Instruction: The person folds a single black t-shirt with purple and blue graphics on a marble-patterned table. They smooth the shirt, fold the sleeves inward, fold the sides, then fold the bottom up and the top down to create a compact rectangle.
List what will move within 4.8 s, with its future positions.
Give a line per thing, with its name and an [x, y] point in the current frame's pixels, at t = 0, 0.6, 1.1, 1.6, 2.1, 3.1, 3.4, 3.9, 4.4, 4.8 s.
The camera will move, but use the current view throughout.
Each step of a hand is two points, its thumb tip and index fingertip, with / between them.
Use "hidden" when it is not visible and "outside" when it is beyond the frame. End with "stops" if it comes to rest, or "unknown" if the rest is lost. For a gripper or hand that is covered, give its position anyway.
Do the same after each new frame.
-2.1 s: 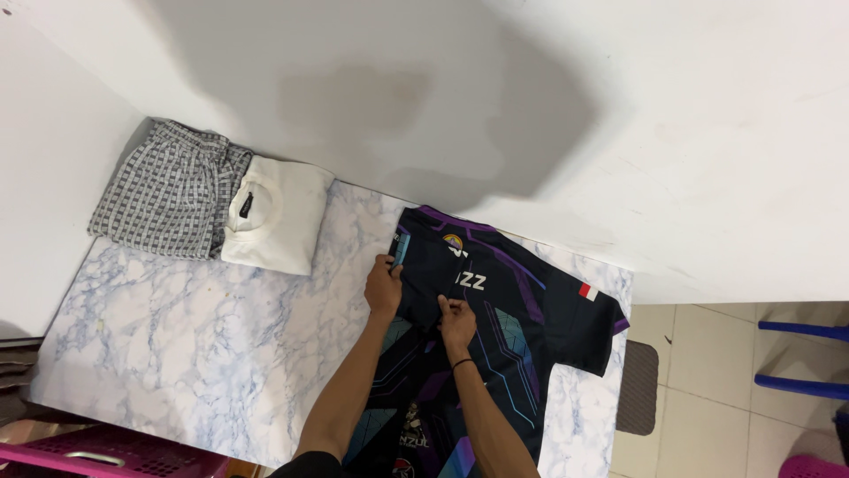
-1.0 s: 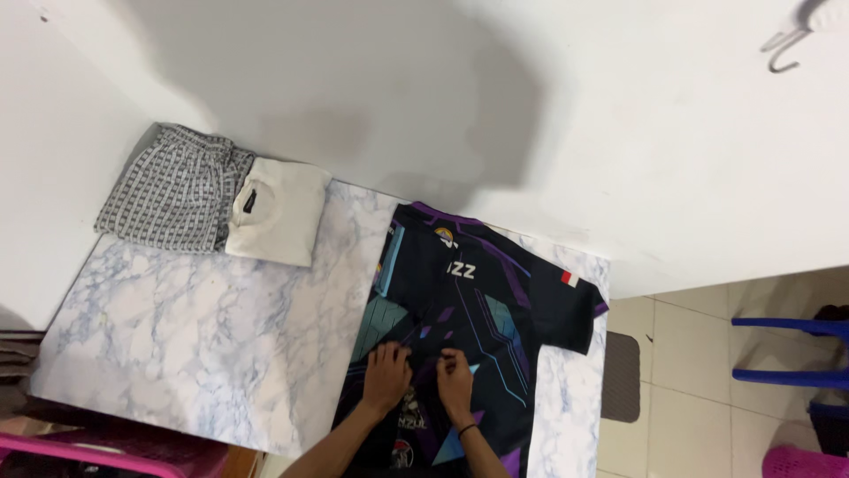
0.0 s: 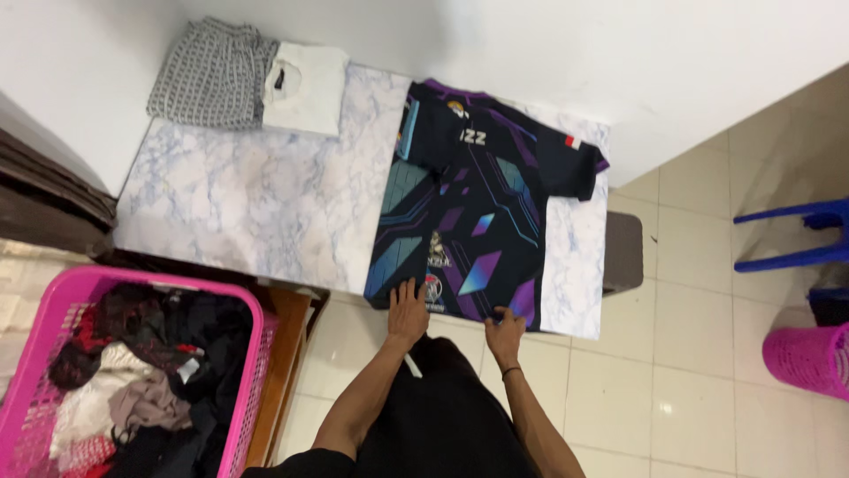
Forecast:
black t-shirt with purple and blue graphics: [464, 206] [472, 208] [474, 215] [479, 223] [483, 226] [480, 222] [474, 220] [465, 220] [477, 217] [475, 220]
left hand: [423, 313]/[422, 288] [473, 339]/[467, 330] [535, 341]/[512, 324] [519, 328]/[515, 320] [523, 327]/[514, 321] [519, 315]/[510, 314] [496, 304]/[489, 301] [505, 309]/[498, 307] [525, 299]/[513, 292] [521, 294]/[513, 293]
right hand: [486, 320]/[499, 306] [515, 320]/[542, 310] [532, 316]/[526, 314] [542, 310]/[529, 304] [546, 302]/[537, 290] [542, 252]/[535, 243] [543, 249]/[536, 236] [550, 236]/[539, 229] [585, 202]/[566, 199] [589, 190]/[568, 189]

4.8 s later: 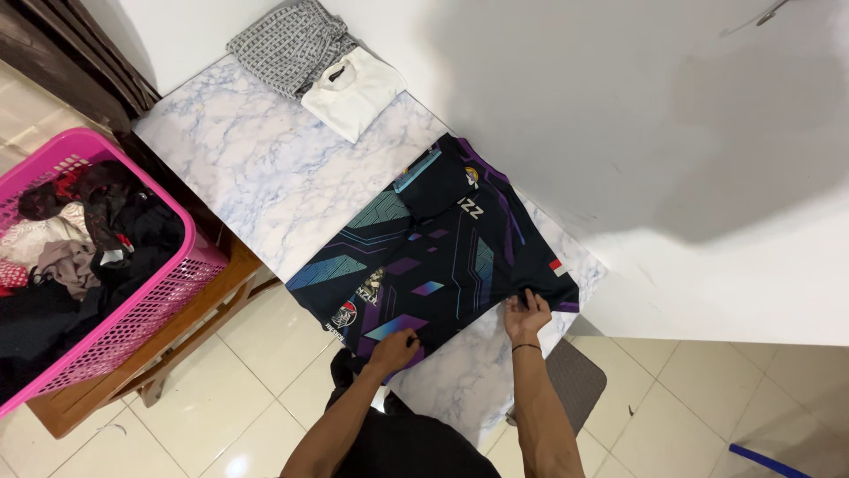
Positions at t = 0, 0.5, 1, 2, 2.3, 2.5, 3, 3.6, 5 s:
black t-shirt with purple and blue graphics: [423, 252] [421, 255] [408, 248] [414, 237] [412, 233] [413, 229] [416, 235] [414, 227] [415, 224]
left hand: [418, 343]/[415, 339] [388, 326]/[384, 325] [371, 323]/[370, 315] [362, 285]/[368, 282] [406, 259]/[410, 253] [439, 236]/[437, 222] [471, 224]/[459, 216] [447, 191]/[444, 190] [435, 183]/[434, 170]
right hand: [540, 291]/[526, 280] [483, 236]/[483, 218] [400, 315]/[401, 304] [367, 307]/[384, 318] [374, 308]/[369, 324] [375, 306]/[370, 320] [379, 289]/[394, 302] [375, 283]/[390, 290] [367, 286]/[378, 290]

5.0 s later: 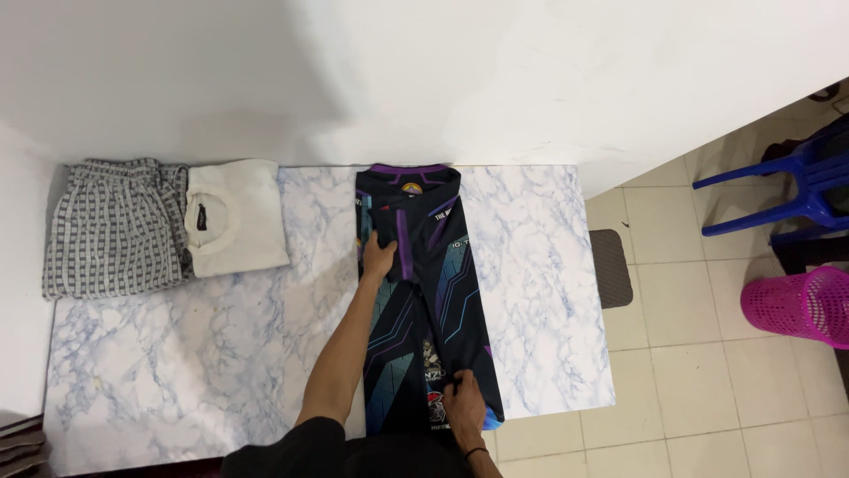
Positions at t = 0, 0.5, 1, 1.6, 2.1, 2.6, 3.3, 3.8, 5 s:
left hand: [396, 240]/[377, 227] [387, 231]/[371, 218] [408, 215]/[397, 199] [452, 176]/[447, 173] [455, 169]/[451, 161] [411, 259]/[387, 244] [435, 250]/[434, 239] [403, 239]/[389, 230] [402, 222]/[390, 221]
right hand: [450, 384]/[460, 375] [441, 391]/[450, 384] [451, 359]/[455, 356] [467, 286]/[474, 290] [469, 292]/[479, 289] [441, 347]/[447, 337] [432, 355]/[437, 339] [437, 276]/[444, 263] [435, 239]/[454, 233]

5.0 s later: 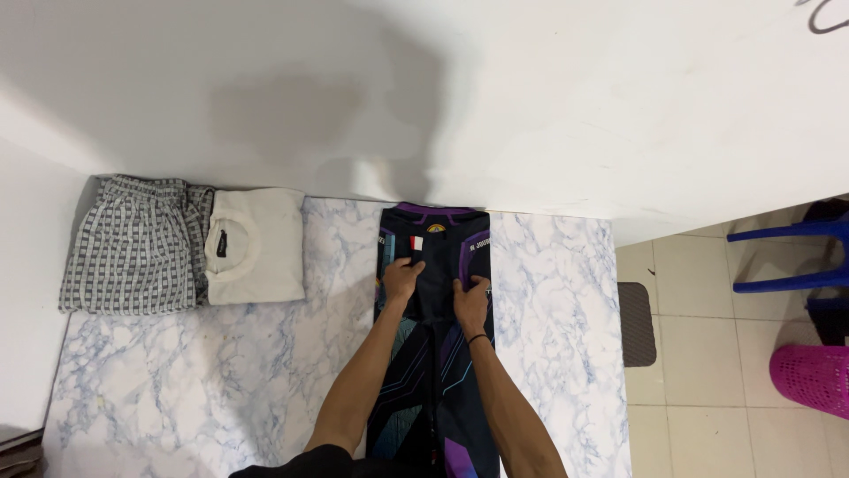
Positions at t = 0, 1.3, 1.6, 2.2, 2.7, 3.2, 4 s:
black t-shirt with purple and blue graphics: [434, 332] [438, 354] [432, 359] [438, 346] [438, 352] [439, 360] [441, 362]
left hand: [424, 263]/[411, 259] [422, 449]/[426, 429] outside/[427, 477] outside outside stops
right hand: [456, 283]/[476, 279] [446, 460]/[448, 449] outside/[446, 476] outside outside/[494, 476] outside outside/[502, 473]

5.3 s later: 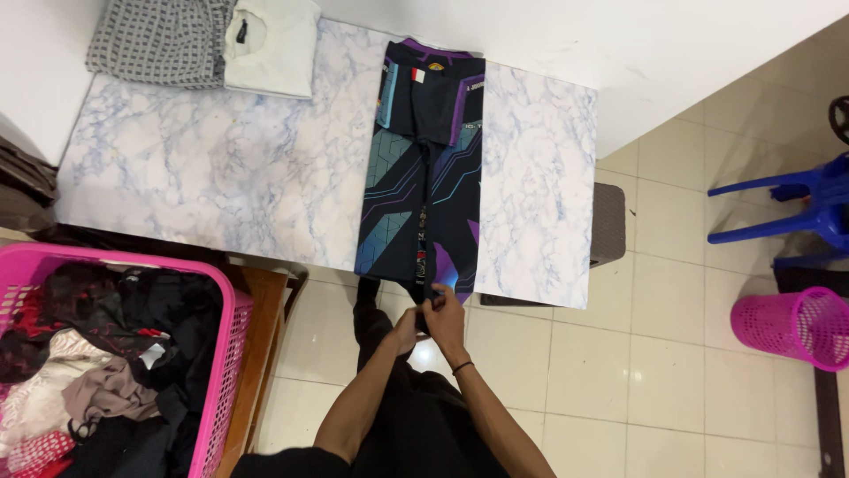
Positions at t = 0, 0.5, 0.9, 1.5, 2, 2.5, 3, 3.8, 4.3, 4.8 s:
black t-shirt with purple and blue graphics: [424, 163] [420, 160] [423, 164] [424, 165] [423, 164] [424, 168] [428, 174] [421, 183] [424, 188] [425, 201]
left hand: [423, 300]/[439, 306] [408, 288]/[405, 290] [419, 292]/[409, 287] [424, 300]/[417, 295] [405, 298]/[392, 283] [386, 292]/[356, 275] [383, 306]/[374, 300] [375, 318]/[367, 321] [373, 315]/[370, 311] [379, 325]/[366, 319]
right hand: [425, 300]/[433, 287] [434, 297]/[454, 290] [460, 285]/[461, 293] [470, 283]/[460, 298] [462, 289]/[463, 294] [439, 311]/[449, 309] [434, 299]/[439, 309] [433, 305]/[424, 313] [434, 317]/[427, 314] [444, 325]/[446, 321]

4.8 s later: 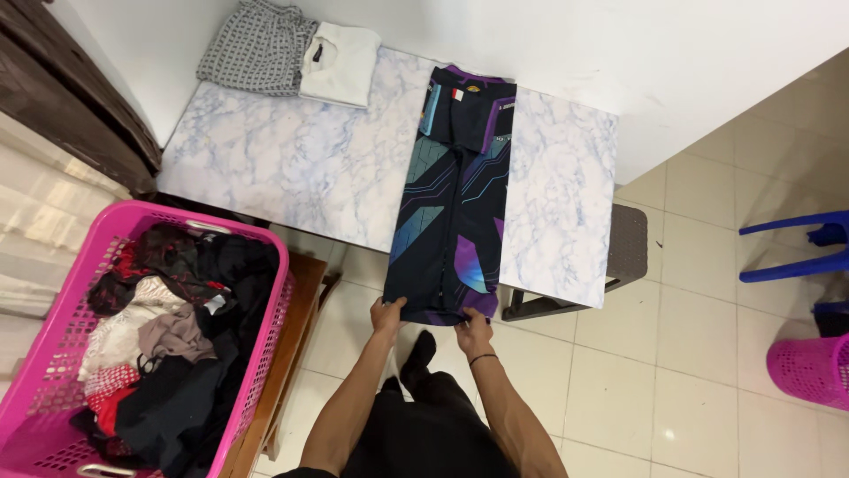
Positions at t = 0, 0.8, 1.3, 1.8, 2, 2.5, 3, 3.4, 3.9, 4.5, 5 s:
black t-shirt with purple and blue graphics: [455, 190] [463, 188] [463, 178] [457, 172] [458, 176] [455, 169] [455, 164] stops
left hand: [406, 297]/[395, 293] [401, 307]/[419, 279] [418, 263]/[417, 254] [408, 235]/[406, 224] [414, 229]/[410, 221] [413, 221]/[410, 209] [417, 202]/[414, 197] [412, 200]/[405, 194] [410, 192]/[404, 198] [406, 189]/[402, 194] [406, 204]/[398, 193]
right hand: [466, 303]/[468, 302] [481, 287]/[482, 280] [484, 275]/[481, 264] [477, 240]/[480, 235] [474, 232]/[480, 228] [478, 235]/[483, 221] [487, 212]/[494, 208] [488, 218]/[498, 208] [495, 209]/[502, 207] [497, 206]/[502, 207] [498, 210]/[509, 208]

